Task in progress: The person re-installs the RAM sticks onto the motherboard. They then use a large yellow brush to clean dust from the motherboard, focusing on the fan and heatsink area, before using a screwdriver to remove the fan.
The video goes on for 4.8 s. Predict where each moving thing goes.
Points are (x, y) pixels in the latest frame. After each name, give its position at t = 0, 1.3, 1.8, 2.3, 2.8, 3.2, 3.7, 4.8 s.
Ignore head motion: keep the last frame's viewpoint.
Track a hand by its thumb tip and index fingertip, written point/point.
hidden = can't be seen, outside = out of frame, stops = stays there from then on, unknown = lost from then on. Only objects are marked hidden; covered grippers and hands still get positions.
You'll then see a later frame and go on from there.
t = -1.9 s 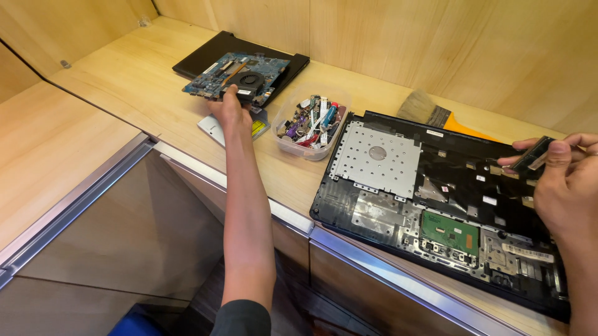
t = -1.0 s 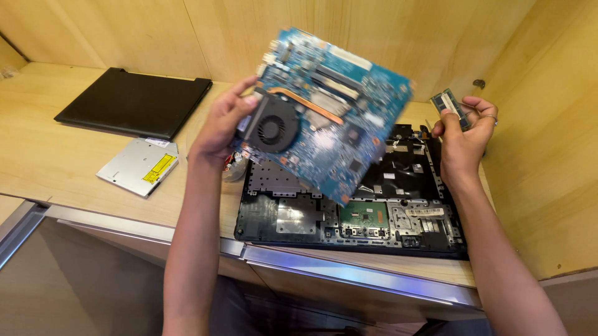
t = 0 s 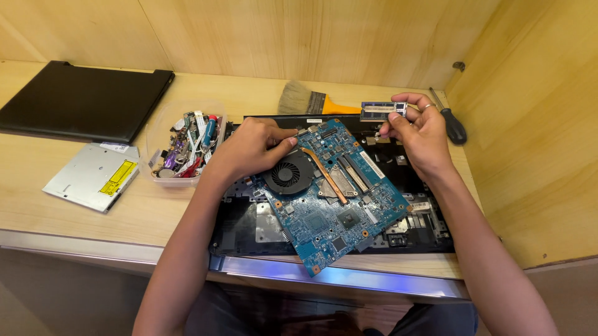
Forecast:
RAM stick: (383, 111) (381, 121) (376, 126) (354, 147) (361, 146) (365, 179) (374, 182) (370, 162)
left hand: (291, 141)/(299, 134) (303, 197)/(310, 132) (299, 189)/(313, 139) (298, 189)/(311, 145) (300, 188)/(310, 143) (300, 187)/(310, 144) (304, 181)/(311, 144) (324, 151)/(326, 136)
right hand: (392, 115)/(395, 98) (395, 114)/(402, 96) (391, 115)/(391, 101) (364, 134)/(366, 126) (373, 131)/(370, 121) (367, 163)/(362, 154) (373, 166)/(372, 161) (379, 145)/(368, 132)

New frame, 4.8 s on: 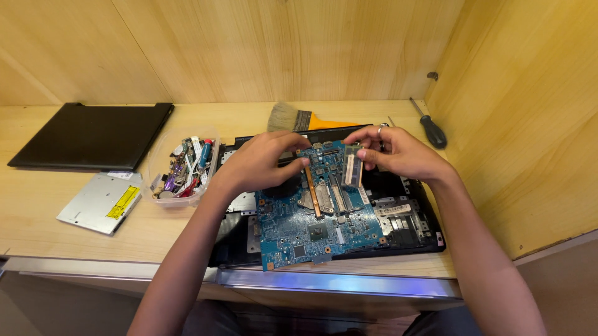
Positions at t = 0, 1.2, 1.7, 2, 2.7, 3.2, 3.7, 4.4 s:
RAM stick: (352, 169) (342, 161) (363, 176) (362, 183) (355, 183) stops
left hand: (306, 161)/(308, 149) (340, 141)/(343, 138) (342, 165)/(341, 161) (348, 168)/(340, 160) (342, 160)/(341, 158) (339, 157)/(341, 157) (338, 156)/(340, 156) (334, 164)/(344, 160)
right hand: (359, 153)/(348, 142) (348, 150)/(347, 140) (364, 166)/(355, 158) (359, 172)/(355, 164) (356, 174)/(350, 164) (353, 174)/(349, 162) (350, 179)/(350, 166) (359, 179)/(372, 186)

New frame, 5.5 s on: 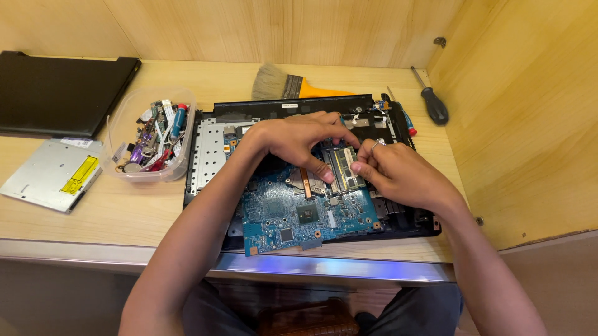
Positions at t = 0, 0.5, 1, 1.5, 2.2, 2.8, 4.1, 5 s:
RAM stick: (348, 169) (349, 171) (348, 173) (344, 172) (343, 175) (349, 170) (355, 170) (355, 179)
small blue screwdriver with red cap: (405, 116) (405, 116) (405, 116) (405, 116) (405, 116) (405, 116) (412, 110) (413, 128)
left hand: (334, 185)/(355, 148) (336, 185)/(362, 152) (329, 187)/(361, 161) (326, 185)/(359, 158) (325, 186)/(360, 158) (333, 185)/(368, 151) (350, 174)/(370, 158) (213, 88)/(201, 92)
right hand: (356, 166)/(362, 170) (367, 189)/(372, 181) (381, 206)/(358, 194) (378, 209)/(352, 197) (383, 185)/(367, 176) (436, 118)/(431, 108) (438, 113)/(436, 107) (429, 134)/(430, 132)

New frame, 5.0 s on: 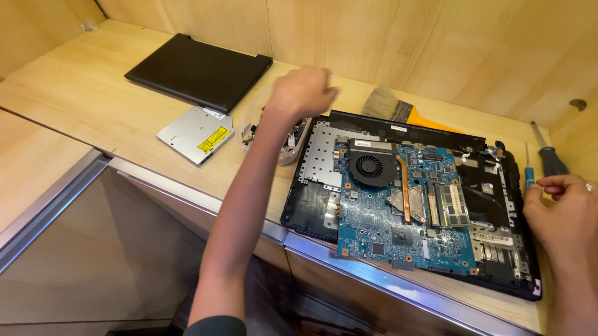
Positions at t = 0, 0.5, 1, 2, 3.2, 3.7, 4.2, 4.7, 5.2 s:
blue laptop motherboard with fan: (404, 203) (404, 203) (404, 203) (399, 218) (392, 216) stops
RAM stick: (454, 203) (454, 203) (454, 203) (453, 217) (448, 215) stops
small blue screwdriver with red cap: (299, 102) (300, 97) (523, 153) (540, 226) (533, 250) (528, 256) (525, 260) (509, 215) (520, 209)
small blue screwdriver with red cap: (529, 175) (531, 190) stops
left hand: (337, 89)/(323, 91) (289, 103)/(277, 113) (483, 151)/(482, 149) (469, 224)/(471, 207) (462, 227)/(462, 208) stops
right hand: (538, 188)/(540, 186) (552, 183)/(553, 178) (576, 212)/(571, 153) (579, 224)/(548, 215) (553, 267)/(558, 250) (541, 276)/(552, 257) (532, 282)/(551, 264) (533, 211)/(518, 203) (554, 194)/(534, 192)

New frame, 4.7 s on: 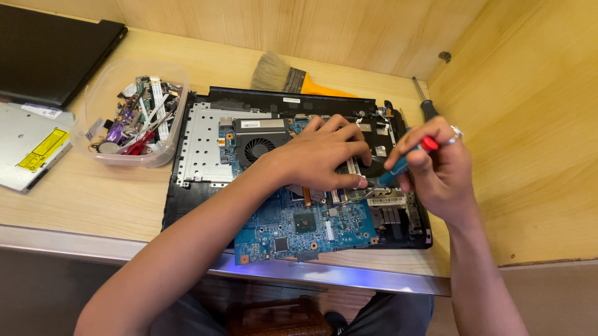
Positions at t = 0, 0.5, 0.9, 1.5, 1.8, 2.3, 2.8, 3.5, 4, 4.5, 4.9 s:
small blue screwdriver with red cap: (400, 166) (408, 158) (418, 139) (397, 134) (393, 123) (397, 125) (379, 118) (361, 111) (355, 120) (352, 136) (390, 173)
left hand: (366, 184)/(362, 166) (365, 185)/(363, 166) (364, 185)/(361, 124) (366, 188)/(359, 137) (367, 186)/(358, 146) (365, 188)/(356, 146) (365, 190)/(353, 145) (364, 193)/(353, 142) (363, 194)/(353, 146) (363, 196)/(348, 144) (362, 189)/(353, 149)
right hand: (418, 158)/(406, 152) (432, 139)/(418, 139) (455, 126)/(444, 126) (422, 111)/(413, 120) (415, 91)/(407, 104) (420, 90)/(411, 104) (388, 80)/(387, 95) (357, 64)/(366, 83) (348, 77)/(363, 92) (347, 93)/(361, 106) (409, 170)/(408, 172)

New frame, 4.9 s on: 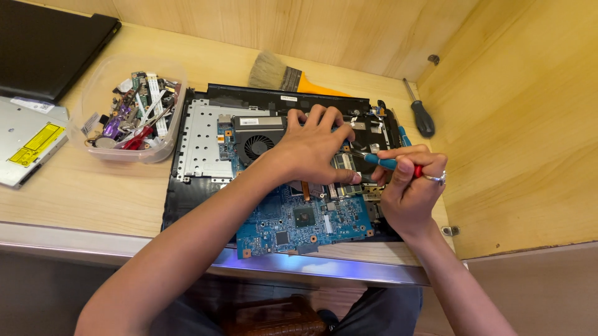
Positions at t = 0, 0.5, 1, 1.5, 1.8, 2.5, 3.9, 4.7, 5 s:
small blue screwdriver with red cap: (385, 162) (403, 120) (411, 128) (393, 132) (388, 143) (380, 150) (380, 151) (378, 152) (388, 151)
left hand: (357, 180)/(348, 142) (360, 181)/(353, 142) (348, 165)/(352, 151) (341, 160)/(351, 147) (340, 159)/(344, 149) (336, 160)/(340, 152) (333, 162)/(341, 149) (338, 166)/(345, 159) (338, 164)/(346, 160)
right hand: (403, 159)/(402, 161) (438, 85)/(438, 95) (450, 94)/(446, 103) (417, 100)/(413, 112) (403, 117)/(407, 133) (370, 152)/(375, 151) (367, 152)/(371, 153) (365, 152)/(370, 153) (380, 151)/(382, 151)

